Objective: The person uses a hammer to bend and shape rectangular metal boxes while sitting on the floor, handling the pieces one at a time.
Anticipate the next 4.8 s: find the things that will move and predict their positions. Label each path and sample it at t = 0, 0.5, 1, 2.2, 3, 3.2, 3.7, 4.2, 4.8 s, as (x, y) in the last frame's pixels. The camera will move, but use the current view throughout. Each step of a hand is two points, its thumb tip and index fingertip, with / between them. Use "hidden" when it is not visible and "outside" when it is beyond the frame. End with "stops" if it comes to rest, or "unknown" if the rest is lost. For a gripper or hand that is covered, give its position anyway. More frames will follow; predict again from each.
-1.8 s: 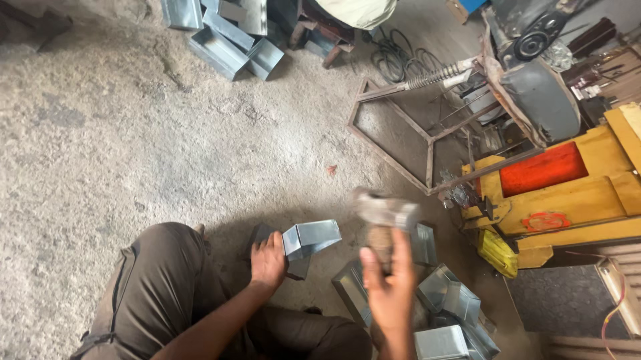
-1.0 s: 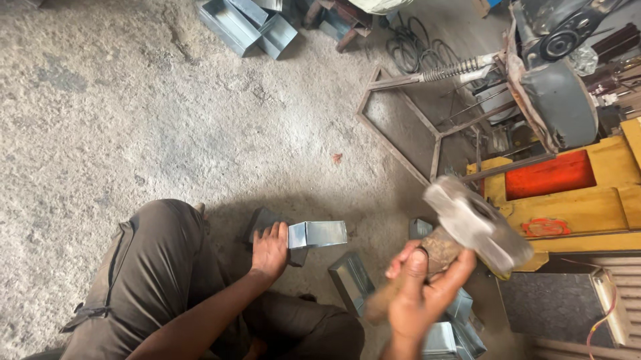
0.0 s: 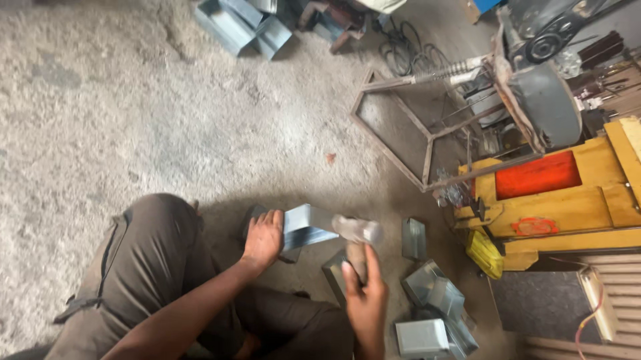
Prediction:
hammer with wooden handle: (356, 246) (445, 281) (372, 255) (321, 235) (341, 234) (377, 258) (355, 254) (337, 261) (348, 264)
rectangular sheet metal box: (306, 227) (274, 227) (273, 228) (299, 240) (310, 239) (296, 234) (275, 228) (276, 227) (282, 225)
left hand: (277, 228)/(279, 219) (290, 241)/(286, 217) (283, 229)/(286, 217) (282, 245)/(283, 230) (285, 238)/(288, 230) (290, 229)/(293, 223) (287, 229)/(288, 217) stops
right hand: (347, 268)/(367, 248) (409, 278)/(441, 273) (361, 274)/(377, 256) (314, 255)/(333, 228) (333, 263)/(355, 238) (364, 280)/(390, 254) (342, 259)/(370, 250) (328, 265)/(341, 250) (341, 281)/(356, 262)

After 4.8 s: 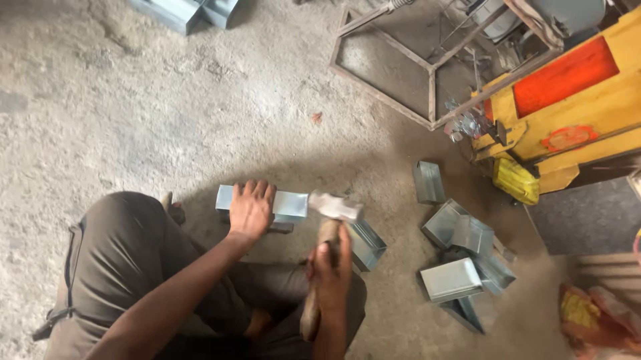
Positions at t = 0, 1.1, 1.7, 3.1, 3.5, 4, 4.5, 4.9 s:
hammer with wooden handle: (329, 230) (351, 201) (297, 211) (310, 263) (283, 224) (295, 228) (334, 209) (284, 208)
rectangular sheet metal box: (262, 203) (304, 217) (289, 211) (251, 214) (258, 248) (272, 230) (281, 209) (270, 206)
left hand: (266, 204)/(271, 190) (280, 219)/(279, 210) (277, 213)/(277, 208) (258, 203)/(254, 201) (241, 236)/(234, 233) (250, 226)/(248, 220) (259, 216)/(255, 201) (259, 214)/(254, 200)
right hand: (322, 249)/(340, 226) (334, 230)/(362, 193) (291, 228)/(305, 201) (303, 270)/(318, 253) (271, 241)/(292, 214) (285, 244)/(305, 217) (311, 244)/(345, 213) (276, 238)/(296, 210)

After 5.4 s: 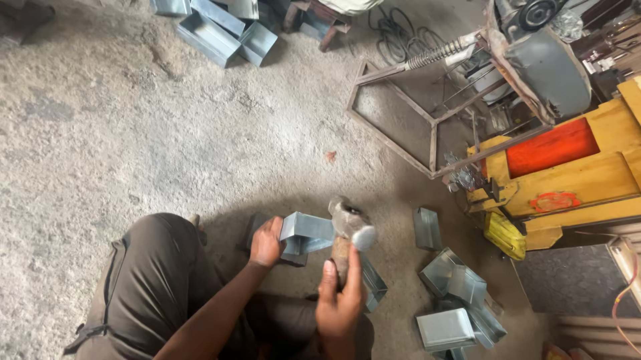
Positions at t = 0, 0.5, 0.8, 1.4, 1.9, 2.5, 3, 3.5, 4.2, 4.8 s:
hammer with wooden handle: (345, 245) (313, 245) (334, 247) (374, 257) (381, 232) (342, 227) (344, 229) (354, 235) (353, 233) (338, 241)
rectangular sheet metal box: (304, 233) (294, 234) (292, 232) (288, 221) (290, 232) (288, 226) (290, 227) stops
left hand: (281, 238)/(281, 227) (278, 236)/(279, 225) (267, 230)/(270, 216) (269, 179)/(269, 162) (307, 189)/(293, 189) (299, 182)/(290, 180) (295, 179)/(293, 178) (294, 180)/(295, 173) (295, 178)/(296, 173) (298, 176)/(301, 173)
right hand: (326, 264)/(349, 242) (313, 258)/(334, 234) (328, 266)/(345, 240) (367, 274)/(381, 252) (368, 245)/(386, 225) (345, 238)/(356, 218) (337, 241)/(352, 217) (347, 253)/(358, 230) (347, 246)/(361, 223) (333, 252)/(344, 231)

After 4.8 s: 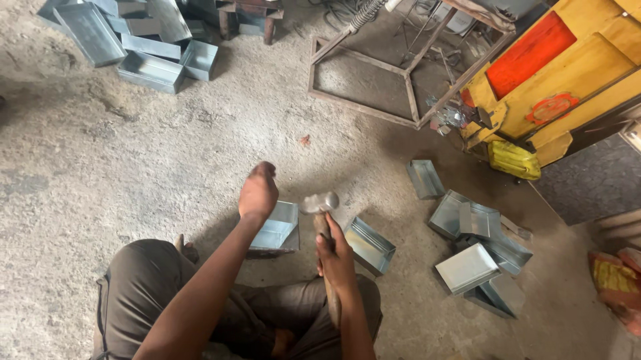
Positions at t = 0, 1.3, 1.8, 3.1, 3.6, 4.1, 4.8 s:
hammer with wooden handle: (322, 226) (327, 259) (326, 258) (322, 259) (325, 266) (325, 268) (302, 253)
rectangular sheet metal box: (274, 226) (260, 226) (237, 233) (263, 221) (242, 212) (245, 221) (255, 220)
left hand: (266, 174)/(270, 170) (262, 259)/(259, 206) (222, 236)/(248, 223) (266, 225)/(259, 216) (232, 199)/(211, 183) (253, 208)/(230, 206) (257, 212)/(244, 204)
right hand: (318, 238)/(327, 214) (322, 263)/(331, 247) (322, 263)/(331, 247) (318, 267)/(328, 248) (318, 267)/(328, 248) (319, 270)/(328, 250) (292, 272)/(309, 246)

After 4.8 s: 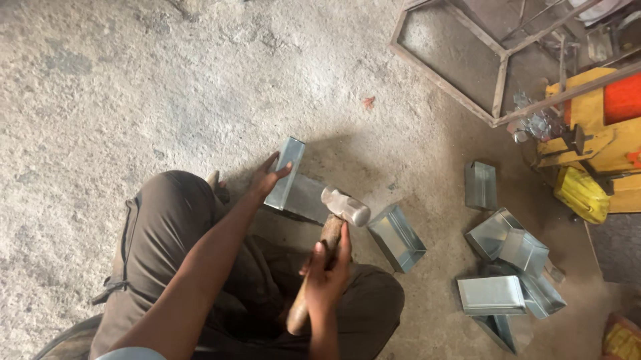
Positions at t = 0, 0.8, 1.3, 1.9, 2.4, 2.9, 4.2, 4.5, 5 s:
hammer with wooden handle: (334, 230) (291, 231) (280, 227) (324, 240) (360, 247) (363, 247) (328, 213) (317, 210) (313, 210)
rectangular sheet metal box: (285, 173) (291, 174) (291, 172) (247, 131) (284, 157) (322, 167) (277, 155) (280, 153) (297, 162)
left hand: (290, 166)/(278, 152) (296, 168)/(283, 152) (293, 167)/(282, 153) (244, 116)/(247, 114) (261, 141)/(283, 141) (280, 150)/(329, 149) (267, 164)/(259, 149) (274, 166)/(263, 149) (289, 172)/(282, 155)
right hand: (318, 247)/(343, 225) (283, 243)/(297, 223) (280, 238)/(287, 216) (314, 250)/(327, 229) (352, 253)/(369, 236) (355, 253)/(370, 237) (318, 227)/(334, 208) (309, 221)/(321, 203) (305, 221)/(318, 203)

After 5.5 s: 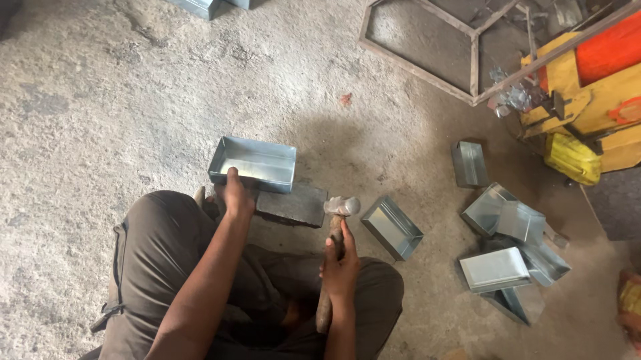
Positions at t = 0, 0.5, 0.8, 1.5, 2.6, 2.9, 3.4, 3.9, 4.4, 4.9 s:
hammer with wooden handle: (337, 230) (335, 229) (340, 229) (361, 233) (346, 227) (361, 240) (350, 244) (348, 241) (340, 217) (358, 205)
rectangular sheet metal box: (253, 165) (261, 172) (267, 179) (309, 182) (309, 183) (304, 193) (315, 206) (301, 166) (304, 175) (303, 173)
left hand: (232, 170)/(221, 174) (244, 183)/(242, 176) (261, 208)/(238, 191) (318, 211)/(307, 167) (322, 213)/(313, 173) (324, 189)/(295, 153) (332, 195)/(307, 152) (318, 201)/(305, 158) (310, 209)/(308, 164) (306, 205)/(304, 162)
right hand: (327, 240)/(341, 220) (326, 240)/(339, 219) (332, 240)/(345, 218) (352, 249)/(368, 224) (342, 247)/(355, 222) (354, 250)/(368, 232) (343, 254)/(355, 235) (340, 253)/(354, 232) (338, 236)/(350, 209) (352, 230)/(363, 203)

